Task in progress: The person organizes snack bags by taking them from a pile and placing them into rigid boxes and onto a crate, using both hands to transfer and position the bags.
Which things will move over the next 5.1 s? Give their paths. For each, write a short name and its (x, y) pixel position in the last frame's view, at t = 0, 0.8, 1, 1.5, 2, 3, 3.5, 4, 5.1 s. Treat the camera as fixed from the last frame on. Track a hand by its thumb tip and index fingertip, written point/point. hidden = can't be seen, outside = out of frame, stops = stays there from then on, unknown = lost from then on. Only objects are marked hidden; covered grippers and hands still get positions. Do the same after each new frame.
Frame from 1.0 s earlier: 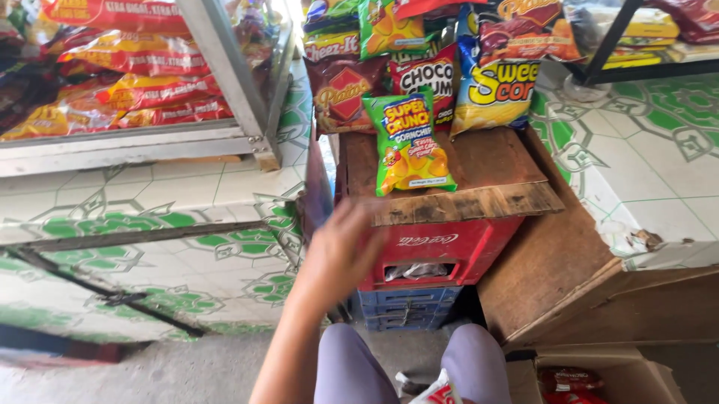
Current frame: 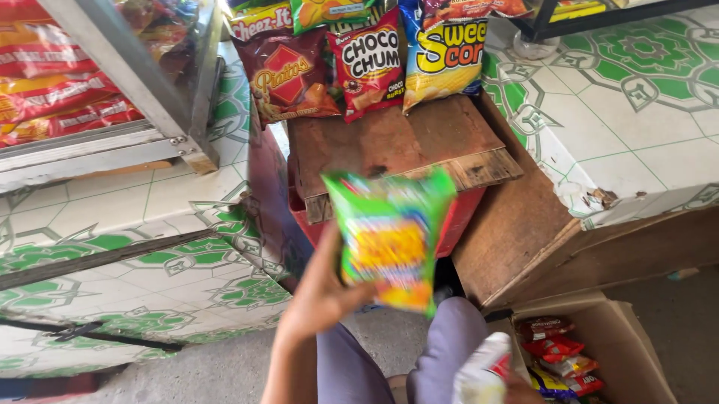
green Super Crunch corn chips bag: (388, 239) (513, 399) (506, 391) outside outside outside outside stops
white Loaded snack bag: (484, 373) outside outside outside outside outside outside outside (511, 357)
left hand: (384, 286)/(360, 211) outside/(527, 396) outside/(518, 398) outside outside outside outside outside outside
right hand: (510, 389)/(488, 387) outside outside outside outside outside outside outside outside

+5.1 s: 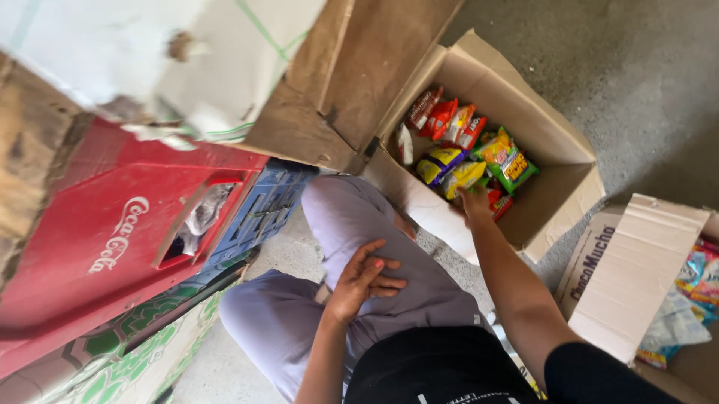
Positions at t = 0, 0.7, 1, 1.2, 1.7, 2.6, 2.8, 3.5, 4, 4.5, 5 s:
left hand: (378, 261)/(383, 243) (381, 290)/(383, 269) outside/(203, 375) outside unknown
right hand: (457, 187)/(472, 182) (396, 185)/(396, 171) (297, 284)/(273, 267) unknown

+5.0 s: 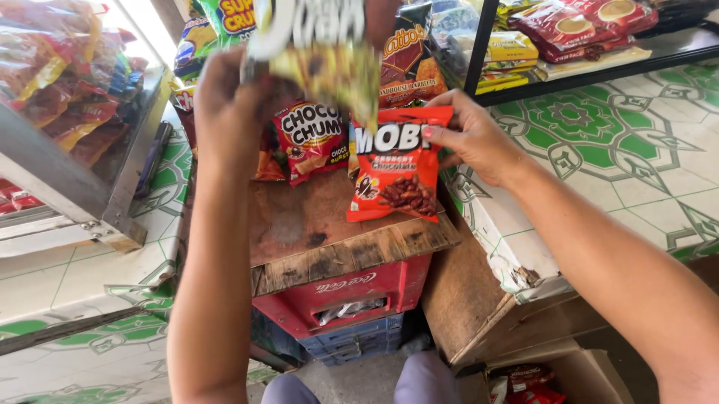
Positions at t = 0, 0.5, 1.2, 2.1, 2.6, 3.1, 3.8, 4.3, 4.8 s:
red Moby chocolate snack bag: (397, 164) (380, 141) (371, 154) (395, 142) (613, 256) outside outside outside outside
brown Chicharron snack bag: (320, 50) (375, 195) (383, 217) (413, 206) (561, 377) outside outside outside outside
black Piattos snack bag: (407, 58) (407, 58) (407, 58) (258, 141) (408, 369) outside outside outside hidden
open cardboard box of snack bags: (550, 376) (550, 376) (550, 376) (550, 376) (550, 376) (550, 376) (550, 376) (550, 376) outside
left hand: (266, 78)/(259, 56) (362, 225)/(326, 209) (379, 235)/(346, 187) (204, 134)/(190, 137) unknown
right hand: (425, 130)/(429, 113) (431, 127)/(416, 140) (415, 170)/(420, 163) (437, 146)/(442, 143) outside outside outside outside outside

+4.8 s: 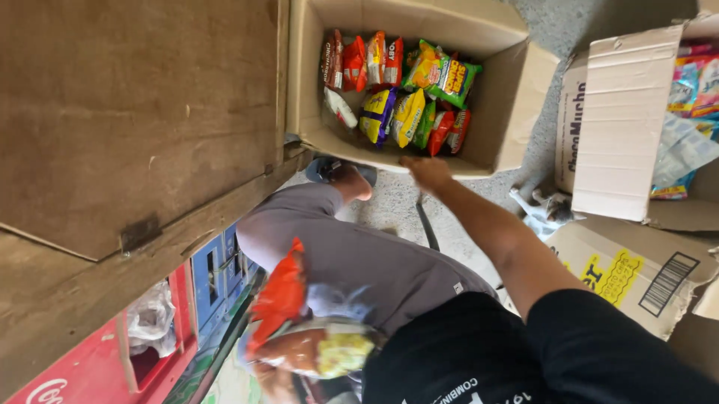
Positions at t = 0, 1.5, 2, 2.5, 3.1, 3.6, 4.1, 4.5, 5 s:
white Loaded snack bag: (340, 108) (396, 133) (419, 172) (461, 122) (445, 134) stops
red Moby chocolate snack bag: (279, 297) hidden hidden (341, 254) (368, 332) outside outside (432, 203) (399, 174)
brown Chicharron snack bag: (318, 348) hidden hidden (362, 310) (439, 374) outside outside outside outside
open cardboard box of snack bags: (416, 84) (468, 137) stops
right hand: (412, 175)/(403, 159) (404, 156)/(403, 147) (427, 194)/(423, 189) (475, 136)/(467, 138) (375, 366)/(327, 336) (415, 402)/(407, 386) (402, 358)/(401, 352) (453, 210)/(434, 187) (406, 193)/(405, 172)

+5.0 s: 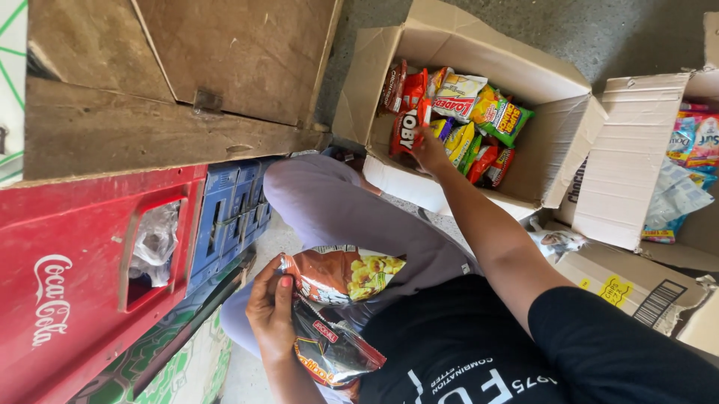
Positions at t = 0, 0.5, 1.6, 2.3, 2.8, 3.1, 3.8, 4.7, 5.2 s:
brown Chicharron snack bag: (340, 274) (379, 261) (382, 171) (416, 144) (392, 136) (387, 130) stops
black Piattos snack bag: (331, 349) (348, 330) (383, 309) (332, 335) (336, 332) (340, 315) (371, 220) (418, 129) (397, 124)
left hand: (286, 281)/(277, 260) (321, 254)/(321, 248) (364, 213)/(364, 198) (296, 259)/(285, 235) (300, 262)/(287, 239) (297, 242)/(282, 221) (257, 267)/(227, 251) (292, 277)/(282, 265) (298, 338)/(290, 328)
right hand: (413, 149)/(414, 130) (382, 182)/(368, 167) (432, 219)/(437, 123) (423, 146)/(434, 138) (404, 138)/(422, 125) (401, 152)/(405, 147) (409, 221)/(396, 211) (422, 142)/(439, 134) (408, 147)/(410, 132)

